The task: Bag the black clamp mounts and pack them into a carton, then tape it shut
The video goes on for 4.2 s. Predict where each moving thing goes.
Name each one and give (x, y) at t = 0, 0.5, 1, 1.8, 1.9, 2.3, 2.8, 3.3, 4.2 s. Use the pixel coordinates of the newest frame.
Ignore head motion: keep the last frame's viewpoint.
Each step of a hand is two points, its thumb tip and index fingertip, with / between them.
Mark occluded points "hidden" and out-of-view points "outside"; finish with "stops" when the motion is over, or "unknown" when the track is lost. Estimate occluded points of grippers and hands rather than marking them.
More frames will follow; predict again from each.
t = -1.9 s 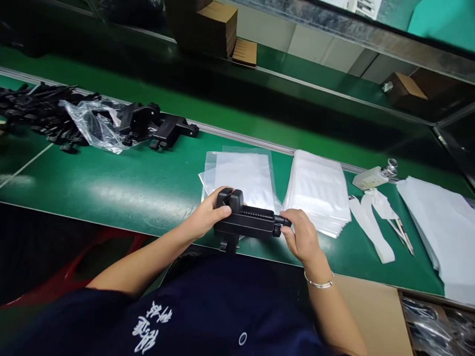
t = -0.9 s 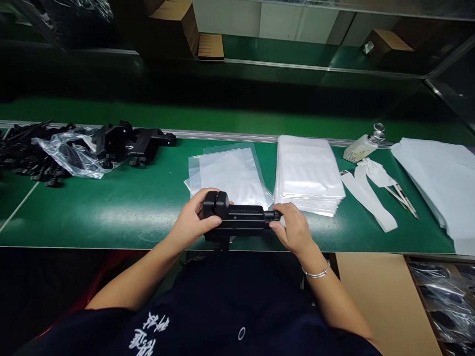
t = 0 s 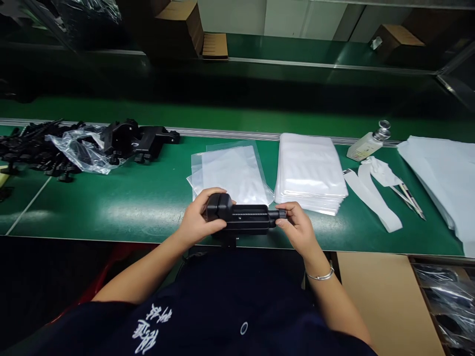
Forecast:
black clamp mount: (239, 218) (252, 207) (244, 203) (236, 198) (245, 198) (253, 209) (252, 207) (243, 206) (234, 203)
white label backing strip: (375, 201) (375, 201) (375, 201) (375, 201) (375, 201) (375, 201) (375, 201) (375, 201) (365, 190)
left hand: (228, 222)/(224, 193) (231, 193)/(234, 184) (224, 193)/(227, 183) (199, 178)/(216, 173) (213, 196)/(225, 171) (232, 186)/(237, 181) (221, 233)/(225, 188) (220, 193)/(233, 202) (240, 188)/(234, 174)
right hand: (277, 218)/(275, 206) (279, 201)/(274, 203) (270, 201)/(268, 199) (250, 202)/(254, 184) (260, 192)/(255, 187) (249, 217)/(252, 202) (266, 219)/(268, 196) (254, 204)/(260, 201) (376, 187)/(374, 183)

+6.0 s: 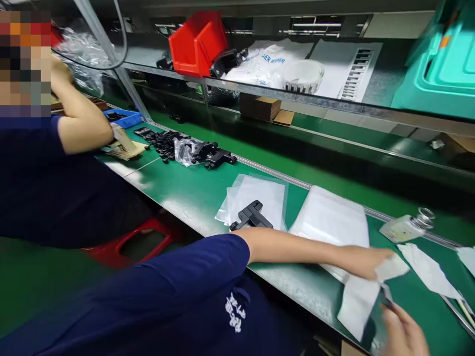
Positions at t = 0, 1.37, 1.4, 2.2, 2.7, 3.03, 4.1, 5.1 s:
black clamp mount: (251, 216) (258, 231) (258, 231) (257, 230) (261, 233) (263, 234) (290, 238) (300, 247)
white label backing strip: (364, 293) (394, 292) stops
small black and white label: hidden (261, 227) (261, 228) (260, 228) (263, 234) (269, 236) (292, 243) (302, 253)
left hand: (371, 271)/(397, 257) (253, 223)/(262, 214) (253, 222)/(262, 214) (251, 228)/(259, 227) unknown

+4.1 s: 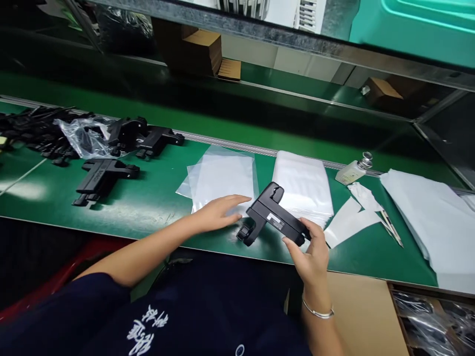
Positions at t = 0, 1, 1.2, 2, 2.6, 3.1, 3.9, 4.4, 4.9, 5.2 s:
black clamp mount: (272, 216) (286, 225) (283, 222) (279, 225) (280, 224) (287, 230) (285, 224) (308, 245) (268, 236) (246, 231)
small black and white label: (275, 222) (289, 233) (286, 228) (277, 239) (281, 228) (287, 224) (295, 219) (276, 223) (260, 227) (252, 229)
left hand: (233, 211)/(244, 197) (203, 216)/(209, 209) (202, 210)/(212, 205) (273, 231)/(272, 190) (271, 215)/(268, 183) (218, 222)/(224, 211) (212, 215)/(207, 222) (217, 205)/(218, 209) (224, 214)/(224, 219) (227, 214)/(232, 217)
right hand: (287, 236)/(301, 220) (298, 246)/(328, 238) (296, 242)/(323, 231) (289, 250)/(296, 249) (294, 243)/(310, 227) (307, 233)/(318, 219) (305, 231)/(315, 216) (294, 228)/(286, 212) unknown

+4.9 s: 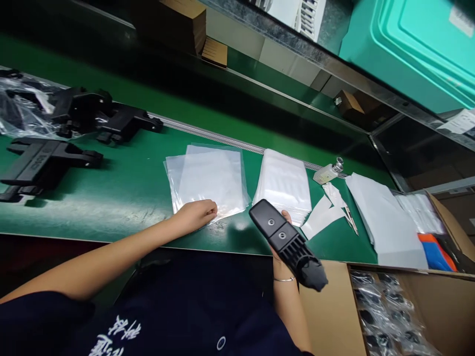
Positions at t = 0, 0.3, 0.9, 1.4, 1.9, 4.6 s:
black clamp mount: (258, 232) (237, 228) (244, 242) (245, 213) (212, 208) hidden
clear plastic bag: (209, 186) (210, 185) (210, 188) (222, 199) (244, 250) hidden
small black and white label: (251, 224) (242, 226) (253, 240) (249, 215) hidden hidden
left hand: (213, 212)/(213, 216) (216, 212)/(220, 215) (215, 215)/(218, 217) (223, 225)/(227, 224) (250, 253)/(272, 241) unknown

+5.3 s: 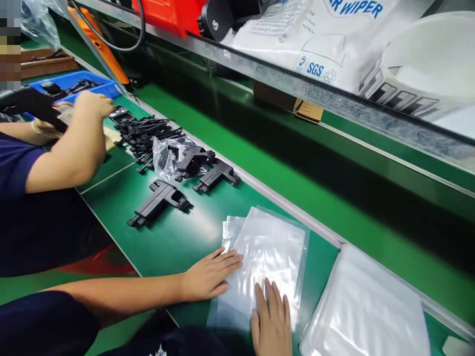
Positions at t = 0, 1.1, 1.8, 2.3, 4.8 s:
thin pile of clear plastic bags: (263, 267) (272, 261) (282, 256) stops
left hand: (226, 288)/(246, 266) (253, 313)/(255, 303) (297, 350)/(302, 346) (342, 350)/(332, 342) outside
right hand: (258, 309)/(256, 284) outside/(353, 323) outside/(341, 317) outside/(338, 322) unknown

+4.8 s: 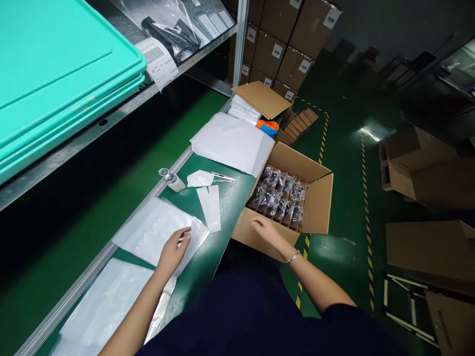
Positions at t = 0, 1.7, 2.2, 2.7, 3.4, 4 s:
cardboard carton with dividers: (282, 198) hidden hidden (286, 195) (286, 187) (277, 183)

